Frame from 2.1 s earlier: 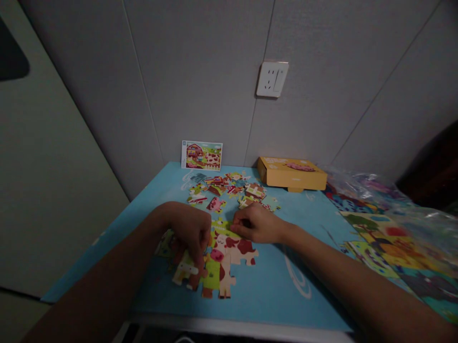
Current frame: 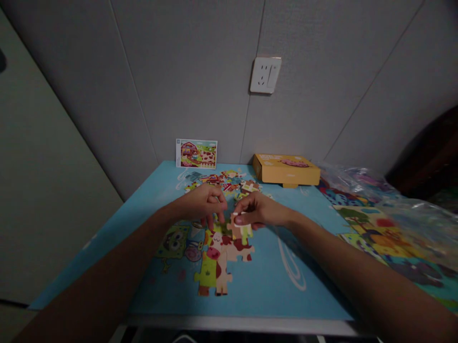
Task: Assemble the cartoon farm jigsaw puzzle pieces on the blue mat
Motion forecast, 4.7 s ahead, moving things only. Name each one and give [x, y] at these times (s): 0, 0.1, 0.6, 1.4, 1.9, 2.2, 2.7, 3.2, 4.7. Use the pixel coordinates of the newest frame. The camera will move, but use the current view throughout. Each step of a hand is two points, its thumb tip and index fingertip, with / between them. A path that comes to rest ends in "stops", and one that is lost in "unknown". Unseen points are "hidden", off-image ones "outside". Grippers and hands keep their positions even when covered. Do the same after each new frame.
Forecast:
brown and green fence puzzle piece: [241, 230] [246, 246] [251, 265] [251, 185] [247, 186] hidden hidden hidden hidden
left hand: [231, 210]/[225, 213] [230, 223]/[225, 226] [223, 244]/[221, 246] [217, 196]/[215, 201] [225, 209]/[226, 208] [228, 209]/[228, 195] [220, 192]/[223, 187] [215, 197]/[220, 187] [209, 193]/[214, 183]
right hand: [234, 225]/[233, 224] [239, 242]/[234, 241] [240, 263]/[231, 262] [253, 180]/[255, 179] [241, 211]/[244, 201] [242, 198]/[246, 195] [244, 203]/[245, 194] [239, 211]/[237, 195] [247, 195]/[246, 187]

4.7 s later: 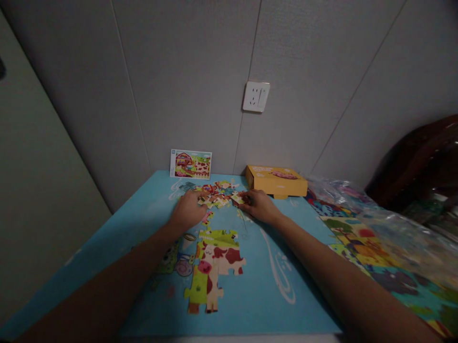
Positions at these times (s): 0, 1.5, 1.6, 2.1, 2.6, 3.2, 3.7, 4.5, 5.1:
puzzle piece with white fence cross: [237, 200] [229, 223] [229, 224] [232, 202] [215, 203] [206, 195] [206, 198] [224, 209] [213, 188]
green and white puzzle piece: hidden hidden hidden hidden hidden hidden hidden [232, 258] [224, 243]
left hand: [202, 205]/[207, 194] [218, 226]/[220, 228] [220, 226]/[219, 229] [219, 200]/[216, 210] [209, 199]/[206, 205] [199, 194]/[200, 197] [199, 197]/[201, 198] [220, 209]/[215, 213] [205, 189]/[204, 193]
right hand: [239, 206]/[239, 198] [231, 223]/[230, 211] [231, 223]/[229, 211] [238, 198]/[243, 206] [226, 209]/[223, 202] [224, 214]/[222, 206] [224, 216]/[224, 212] [230, 251]/[230, 250] [222, 231]/[230, 238]

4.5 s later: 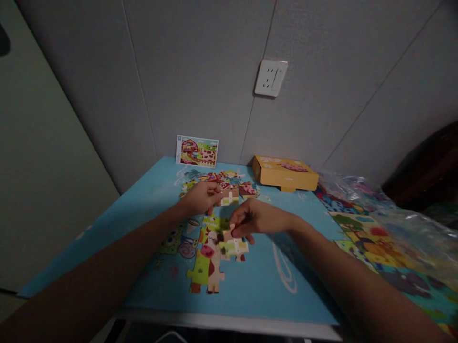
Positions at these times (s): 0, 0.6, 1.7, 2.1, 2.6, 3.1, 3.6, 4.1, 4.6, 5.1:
puzzle piece with white fence cross: [229, 197] [219, 175] [196, 176] [216, 192] [221, 190] [219, 179] [223, 191] [218, 199] [219, 207] [220, 209]
green and white puzzle piece: [235, 245] [227, 229] [239, 194] [237, 195] hidden hidden hidden hidden hidden hidden
brown and green fence puzzle piece: hidden hidden hidden hidden [216, 202] [226, 207] [234, 210] [229, 206] [227, 249] [232, 267]
left hand: [225, 197]/[219, 201] [210, 176]/[209, 180] [192, 176]/[193, 178] [210, 191]/[209, 194] [213, 189]/[213, 193] [212, 182]/[211, 185] [217, 187]/[216, 191] [222, 198]/[223, 190] [221, 201]/[224, 194] [222, 200]/[221, 196]
right hand: [233, 238]/[233, 237] [226, 218]/[233, 225] [246, 191]/[246, 191] [243, 192]/[243, 193] [227, 201]/[227, 194] [232, 199]/[230, 203] [233, 198]/[234, 197] [234, 200]/[235, 196] [232, 241]/[224, 233] [238, 259]/[226, 252]

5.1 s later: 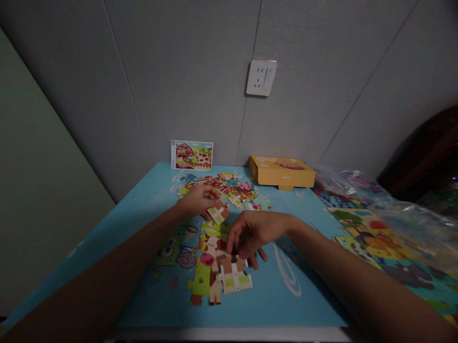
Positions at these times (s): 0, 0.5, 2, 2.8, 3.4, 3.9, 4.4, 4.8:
puzzle piece with white fence cross: [218, 213] [219, 214] [229, 212] [229, 210] [221, 217] stops
brown and green fence puzzle piece: [233, 274] [241, 284] [243, 284] [237, 277] [247, 266] [239, 194] [240, 206] [240, 209]
left hand: [220, 204]/[219, 199] [224, 204]/[220, 201] [230, 200]/[223, 200] [229, 208]/[223, 200] [230, 211]/[230, 205] [229, 208]/[228, 201] [232, 212]/[230, 207] [231, 207]/[228, 209]
right hand: [239, 266]/[227, 259] [254, 277]/[237, 269] [231, 211]/[245, 217] [247, 289]/[246, 271] [266, 284]/[252, 262] [241, 196]/[244, 195] [236, 196]/[235, 195] [237, 198]/[234, 198]

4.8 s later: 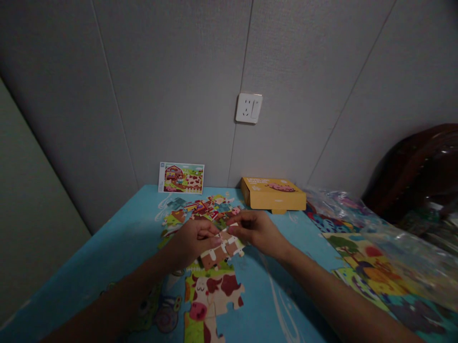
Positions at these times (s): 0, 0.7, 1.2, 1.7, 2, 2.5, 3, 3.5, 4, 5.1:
puzzle piece with white fence cross: [213, 254] [209, 238] [214, 233] [209, 231] [209, 248] [209, 250] [209, 219] [213, 236] [198, 232] [204, 248]
brown and green fence puzzle piece: [232, 244] [235, 232] [232, 231] [224, 250] [235, 307] outside [230, 224] [228, 236] [232, 230] outside
left hand: [222, 241]/[219, 242] [216, 224]/[208, 228] [220, 226]/[207, 225] [213, 226]/[208, 222] [214, 242]/[213, 239] [217, 245]/[215, 242] [208, 214]/[201, 214] [216, 226]/[207, 223] [201, 221]/[203, 216] [208, 235]/[213, 236]
right hand: [228, 230]/[225, 229] [233, 219]/[229, 218] [232, 220]/[229, 218] [225, 250]/[217, 228] [237, 301]/[233, 299] [230, 335]/[234, 336] [233, 224]/[240, 222] [225, 228]/[229, 232] [232, 221]/[231, 223] [230, 334]/[243, 317]

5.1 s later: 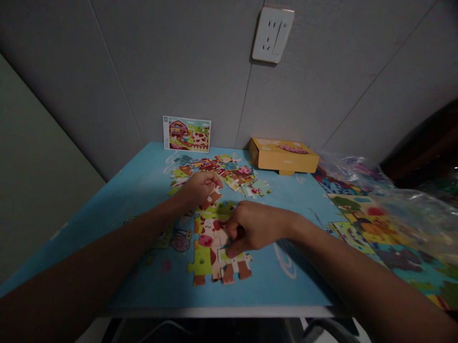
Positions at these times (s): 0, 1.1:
brown and green fence puzzle piece: [235, 264] [260, 217]
left hand: [215, 187]/[220, 188] [219, 178]/[217, 180]
right hand: [233, 256]/[244, 246] [255, 215]/[267, 215]

